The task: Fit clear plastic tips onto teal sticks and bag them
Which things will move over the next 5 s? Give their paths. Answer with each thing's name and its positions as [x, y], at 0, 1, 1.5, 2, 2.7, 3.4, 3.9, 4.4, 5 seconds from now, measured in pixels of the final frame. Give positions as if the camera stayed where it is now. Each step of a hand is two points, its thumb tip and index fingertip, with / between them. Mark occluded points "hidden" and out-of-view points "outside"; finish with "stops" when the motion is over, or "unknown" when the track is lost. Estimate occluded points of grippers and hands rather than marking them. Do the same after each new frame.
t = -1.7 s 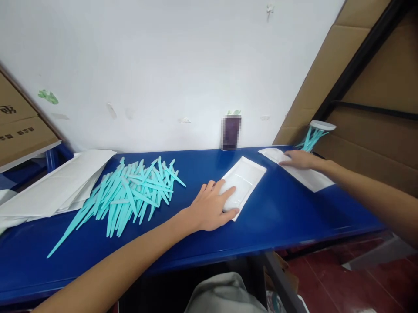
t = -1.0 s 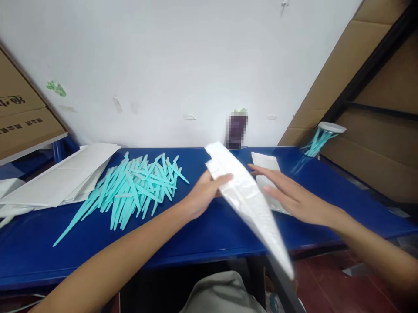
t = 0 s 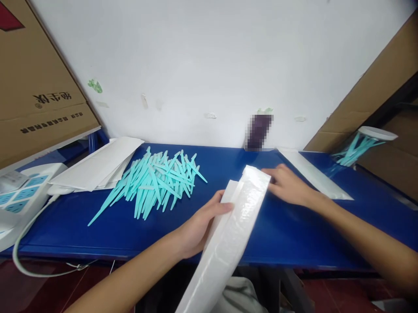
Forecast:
white bubble mailer: [229, 242] [202, 275] [190, 256] [186, 261] [184, 265] [189, 261] [266, 251] [312, 250] [303, 232]
white bubble mailer: [313, 175] [313, 175] [313, 175] [313, 175] [313, 175] [301, 173] [300, 172] [289, 168] [289, 168]
bunch of teal sticks: hidden [208, 169] [208, 175] [206, 175] [224, 174] stops
left hand: [237, 205]/[241, 199] [214, 297]/[229, 239] [199, 242]/[206, 204] [207, 234]/[212, 205] [207, 236]/[215, 211] [204, 237]/[212, 211] [255, 209]/[241, 172] [265, 212]/[263, 202] [228, 183]/[215, 199]
right hand: [256, 178]/[255, 183] [209, 174]/[204, 164] [191, 173]/[197, 155] [189, 173]/[193, 157] [222, 186]/[218, 172] [298, 183]/[291, 181] [290, 184]/[287, 174] [282, 170]/[290, 178] [264, 214]/[257, 190]

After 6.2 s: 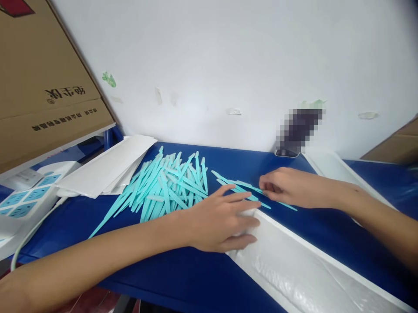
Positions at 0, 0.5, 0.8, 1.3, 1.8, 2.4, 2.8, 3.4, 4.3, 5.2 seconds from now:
bunch of teal sticks: [251, 190] [254, 192] [256, 193] [241, 186] [234, 181] [246, 181] [241, 181] [247, 184] [252, 168] [252, 181]
left hand: [255, 240]/[255, 227] [197, 171]/[200, 171] [192, 174]/[204, 175] [196, 174]/[205, 172] [199, 180]/[208, 173] [218, 198]/[224, 187] [216, 193]/[224, 184] [216, 176]/[213, 175] [220, 172]/[219, 171] [240, 190]/[236, 178]

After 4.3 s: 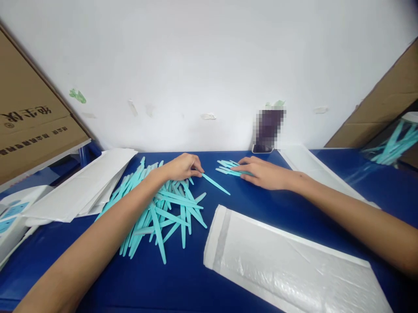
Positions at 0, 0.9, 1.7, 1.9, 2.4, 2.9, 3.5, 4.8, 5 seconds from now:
bunch of teal sticks: [232, 169] [232, 182] [237, 182] [238, 184] [236, 183] [233, 188] [235, 191] [238, 204] [238, 204]
teal stick with clear tip: hidden hidden hidden hidden hidden [201, 187] [203, 189] [247, 163] [253, 160]
left hand: [203, 176]/[203, 176] [222, 192]/[219, 180] [219, 196]/[219, 190] [219, 192]/[220, 185] [205, 199]/[195, 187] [202, 167]/[192, 163] [193, 199]/[191, 187] [248, 184]/[261, 189] [243, 177]/[246, 177]
right hand: [241, 177]/[229, 172] [239, 181]/[227, 178] [240, 176]/[227, 173] [241, 174]/[229, 171] [234, 167]/[229, 170] [233, 181]/[228, 183] [233, 185]/[227, 184] [239, 167]/[235, 168] [237, 154]/[243, 166]

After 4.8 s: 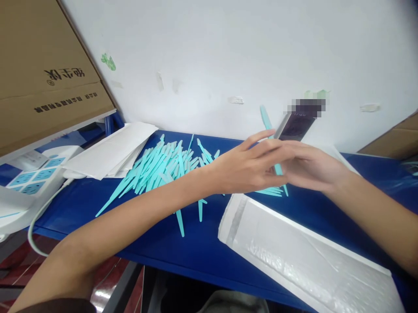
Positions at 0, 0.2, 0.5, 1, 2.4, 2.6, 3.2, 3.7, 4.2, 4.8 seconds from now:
white bubble mailer: [299, 253] [299, 253] [299, 253] [299, 253] [299, 253] [299, 253] [299, 253] [299, 253] [299, 253] [312, 266]
bunch of teal sticks: [266, 189] [266, 189] [266, 189] [254, 178] [250, 177] [250, 177] [251, 178] [250, 180] [260, 181] [253, 178]
teal stick with clear tip: [274, 152] [281, 150] [261, 157] [258, 163] hidden hidden hidden hidden hidden hidden
left hand: [277, 171]/[287, 180] [275, 163]/[274, 165] [235, 154]/[229, 151] [214, 181]/[222, 156] [240, 177]/[227, 166] [227, 159]/[222, 159] [214, 170]/[216, 163] [211, 159]/[213, 161] [252, 159]/[260, 162] [255, 215]/[254, 207]
right hand: [270, 152]/[265, 153] [269, 140]/[272, 153] [258, 158]/[264, 167] [255, 160]/[255, 161] [247, 174]/[237, 158] [247, 177]/[238, 158] [251, 175]/[237, 167] [251, 173]/[240, 166] [273, 148]/[261, 139] [255, 198]/[240, 159]

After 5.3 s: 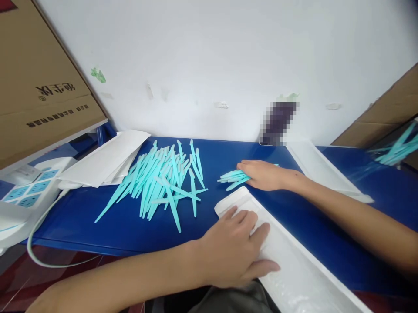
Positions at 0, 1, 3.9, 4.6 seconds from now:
white bubble mailer: [287, 261] [241, 256] [332, 129] hidden
bunch of teal sticks: [240, 177] [282, 188] hidden hidden
left hand: [282, 276]/[267, 228] [256, 204]/[259, 202] [273, 196]/[260, 164] [134, 147]/[125, 143]
right hand: [246, 178]/[243, 179] [290, 178]/[287, 185] [345, 120]/[361, 133] [368, 176]/[354, 166]

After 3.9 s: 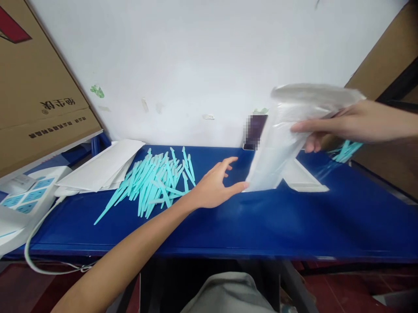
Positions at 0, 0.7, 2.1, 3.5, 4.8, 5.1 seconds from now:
white bubble mailer: [101, 165] [104, 166] [273, 239] [266, 221] stops
left hand: [249, 186]/[241, 163] [131, 155]/[121, 152] [236, 224]/[253, 221] [160, 210]/[168, 210] [159, 189]/[179, 175] [175, 195]/[184, 174]
right hand: [288, 129]/[300, 137] [326, 171]/[315, 164] [212, 171]/[217, 174] [204, 176]/[199, 174] [199, 174]/[188, 168] [199, 173]/[192, 168]

